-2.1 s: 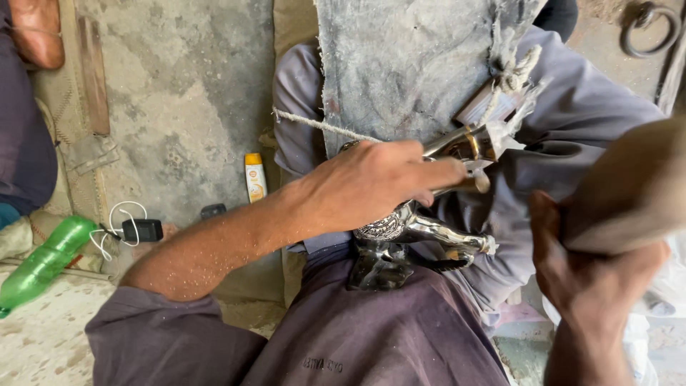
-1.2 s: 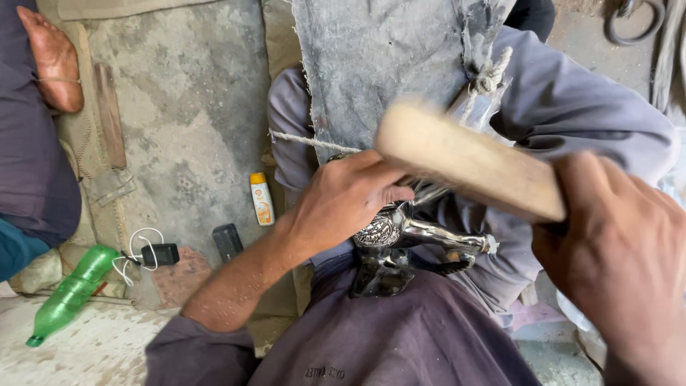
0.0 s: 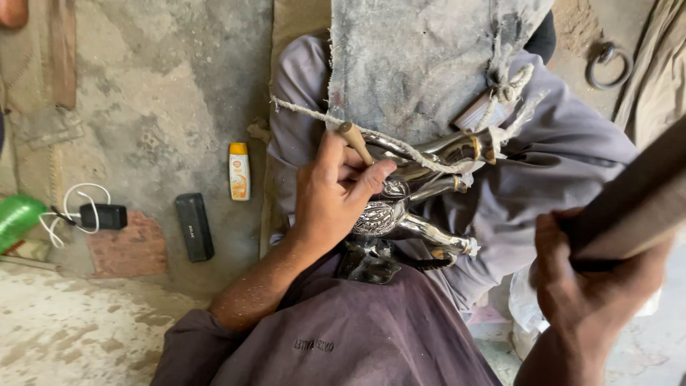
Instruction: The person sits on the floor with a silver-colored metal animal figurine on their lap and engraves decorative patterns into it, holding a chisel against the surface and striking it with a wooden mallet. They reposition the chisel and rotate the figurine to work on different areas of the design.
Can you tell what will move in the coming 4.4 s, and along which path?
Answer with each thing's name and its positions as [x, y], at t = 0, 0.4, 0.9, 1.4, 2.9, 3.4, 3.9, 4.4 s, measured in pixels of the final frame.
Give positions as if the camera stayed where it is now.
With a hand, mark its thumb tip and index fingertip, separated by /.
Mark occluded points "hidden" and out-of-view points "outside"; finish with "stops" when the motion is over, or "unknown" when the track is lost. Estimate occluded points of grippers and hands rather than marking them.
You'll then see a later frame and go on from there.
wooden mallet: [635, 204] [437, 113] [442, 105] [503, 111] [578, 219] [637, 241] [539, 218] [623, 220]
wooden-handled chisel: [357, 144] [361, 148] [366, 153] [378, 162] [427, 179] [437, 203] [438, 199] [439, 195]
left hand: [387, 162]/[360, 153] [374, 170]/[358, 155] [386, 163]/[366, 163] [397, 172]/[382, 146] [419, 197]/[429, 164] [417, 205]/[444, 188] [418, 204]/[450, 183] [418, 204]/[448, 183]
right hand: [545, 226]/[601, 212] [528, 113]/[503, 65] [520, 91]/[510, 64] [611, 116]/[573, 84] [557, 249]/[585, 234] [596, 234]/[611, 226] [596, 241]/[615, 224] [575, 227]/[601, 210]

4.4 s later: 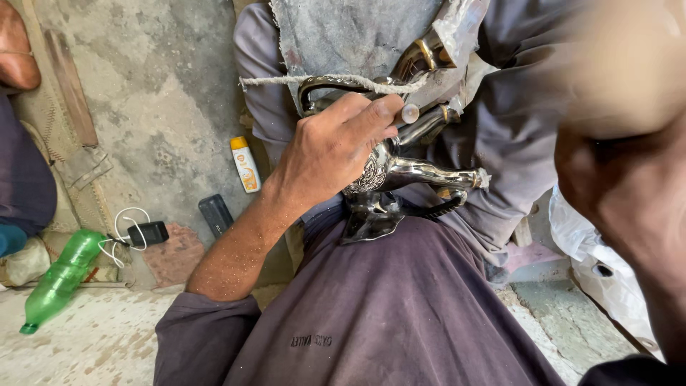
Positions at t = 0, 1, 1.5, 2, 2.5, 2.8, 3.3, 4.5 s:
wooden mallet: [627, 70] [583, 85] [657, 36] outside [641, 43] [542, 58] [565, 65] [614, 87]
wooden-handled chisel: [406, 115] [420, 109] [386, 96] [399, 93] [413, 87] [418, 90] [433, 88] [319, 88]
left hand: [393, 134]/[405, 95] [391, 125]/[413, 91] [390, 120]/[384, 81] [394, 124]/[391, 75] [396, 120]/[397, 75] [399, 114]/[407, 80] [400, 109]/[419, 62] [353, 104]/[331, 57]
right hand: [571, 102]/[594, 68] [588, 105]/[596, 71] [594, 56]/[595, 15] [588, 62]/[585, 24] [590, 63]/[585, 26] [589, 82]/[585, 47] [600, 111]/[595, 79] [535, 164]/[594, 133]

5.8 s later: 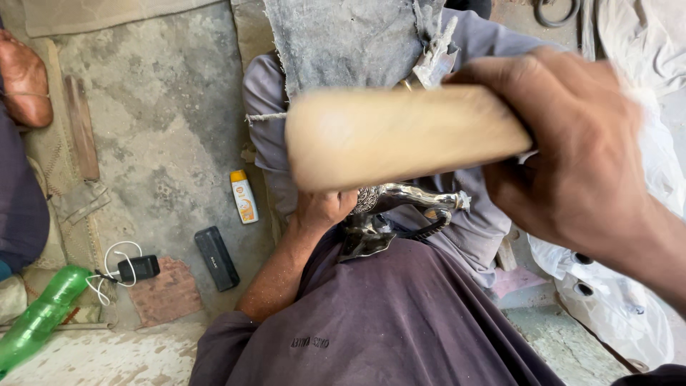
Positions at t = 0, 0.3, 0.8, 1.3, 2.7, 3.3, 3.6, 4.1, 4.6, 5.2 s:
wooden mallet: [423, 134] [428, 118] [397, 136] [412, 122] [385, 161] [385, 132] [411, 132] [478, 31] [470, 18] [407, 57]
wooden-handled chisel: hidden hidden hidden hidden hidden hidden [289, 143] [331, 146] [329, 142] [326, 142]
left hand: [360, 169]/[351, 156] [361, 167]/[345, 145] [363, 161]/[350, 143] [365, 164]/[352, 143] [355, 153]/[351, 145] [349, 160]/[346, 147] [315, 146]/[314, 142] [348, 155]/[337, 135] [346, 150]/[334, 132] [339, 150]/[332, 128]
right hand: [463, 151]/[466, 89] [467, 100]/[458, 60] [433, 100]/[444, 77] [506, 101]/[478, 67] [458, 136]/[451, 107] [451, 142]/[455, 95] [483, 124]/[474, 80] [457, 68]/[430, 28] [436, 54]/[411, 24] [456, 66]/[421, 44]

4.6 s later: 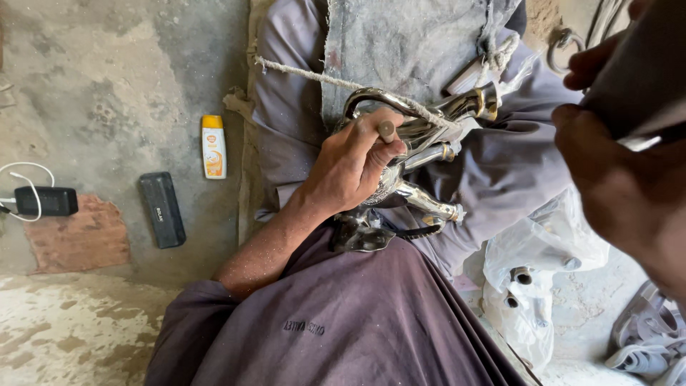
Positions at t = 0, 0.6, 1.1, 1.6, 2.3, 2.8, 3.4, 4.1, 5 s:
wooden mallet: [641, 75] [538, 82] [465, 64] [437, 54] [446, 70] [484, 89] [453, 69] [502, 68] [473, 83]
wooden-handled chisel: [386, 131] [381, 130] hidden hidden hidden [376, 120] [374, 120] hidden hidden
left hand: [401, 145]/[396, 123] [395, 143]/[392, 117] [380, 116]/[366, 107] [380, 115]/[371, 105] [389, 125]/[378, 117] [385, 131]/[376, 123] [391, 127]/[376, 120] [387, 118]/[373, 103] [412, 129]/[404, 121]
right hand: [574, 92]/[571, 53] [586, 111]/[570, 78] [577, 84]/outside [545, 42]/[498, 8] [538, 62]/[556, 44] [566, 109]/[567, 79] [546, 80]/[543, 54] [553, 97]/[562, 76] [575, 79]/[572, 63]

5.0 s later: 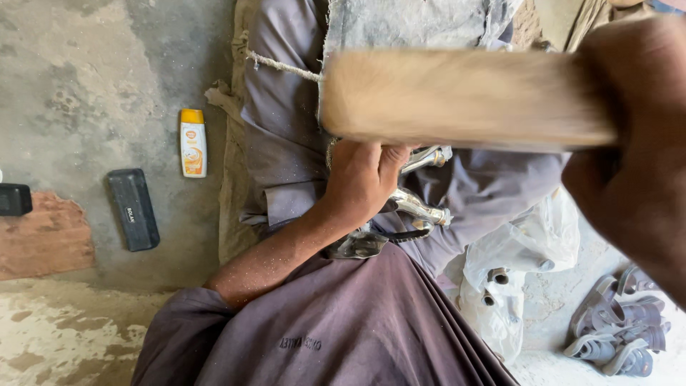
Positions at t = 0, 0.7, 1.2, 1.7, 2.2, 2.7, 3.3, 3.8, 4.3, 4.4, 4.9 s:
wooden mallet: [482, 99] [534, 136] [537, 144] [518, 172] [544, 198] [522, 203] [545, 119] [509, 41] [522, 29] [503, 33] [536, 48]
wooden-handled chisel: hidden hidden hidden hidden [429, 184] [423, 147] [403, 88] [403, 85] [414, 86] [415, 87] [408, 96]
left hand: [415, 139]/[407, 130] [426, 155]/[430, 125] [421, 159]/[426, 128] [411, 167]/[430, 144] [408, 177]/[442, 172] [421, 157]/[439, 144] [407, 113]/[406, 67] [413, 110]/[406, 75] [419, 115]/[412, 85] [415, 115]/[412, 86] [412, 120]/[412, 95]
right hand: [582, 103]/[582, 88] [614, 150]/[629, 118] [616, 179]/[624, 131] [597, 204]/[599, 175] [572, 229]/[582, 197] [550, 228]/[572, 213] [555, 193]/[604, 130] [567, 85]/[562, 28] [585, 91]/[583, 17] [588, 86]/[570, 33] [594, 124]/[591, 55]

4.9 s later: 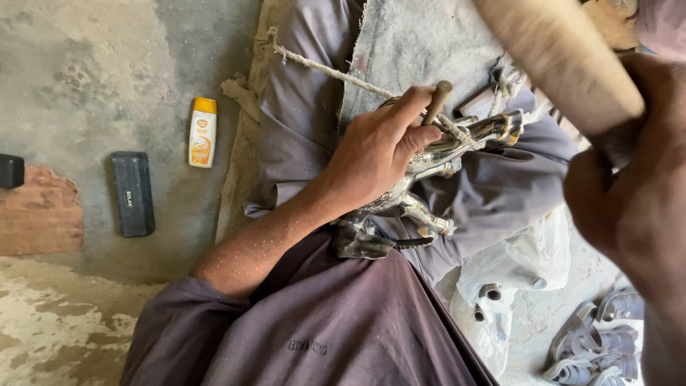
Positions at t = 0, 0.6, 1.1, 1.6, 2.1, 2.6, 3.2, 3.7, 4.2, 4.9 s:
wooden mallet: [568, 70] [536, 93] [465, 128] [416, 159] [425, 201] [387, 251] [401, 289] [444, 217] [436, 265] [470, 302]
wooden-handled chisel: [435, 105] [432, 122] hidden hidden hidden [382, 189] [376, 195] [376, 195] [377, 195] [369, 197]
left hand: [436, 128]/[439, 104] [435, 146]/[436, 117] [422, 156]/[412, 150] [396, 176]/[389, 156] [400, 183]/[397, 167] [418, 182]/[412, 168] [413, 186]/[398, 181] [413, 181]/[394, 181] [413, 193]/[399, 189] [403, 191]/[382, 187]
right hand: [616, 146]/[622, 80] [597, 161]/[594, 87] [542, 170]/[557, 133] [520, 175]/[534, 146] [519, 205]/[517, 170] [520, 212]/[517, 174] [518, 230]/[512, 189] [510, 241]/[508, 207] [533, 223]/[535, 203] [536, 224]/[550, 197]

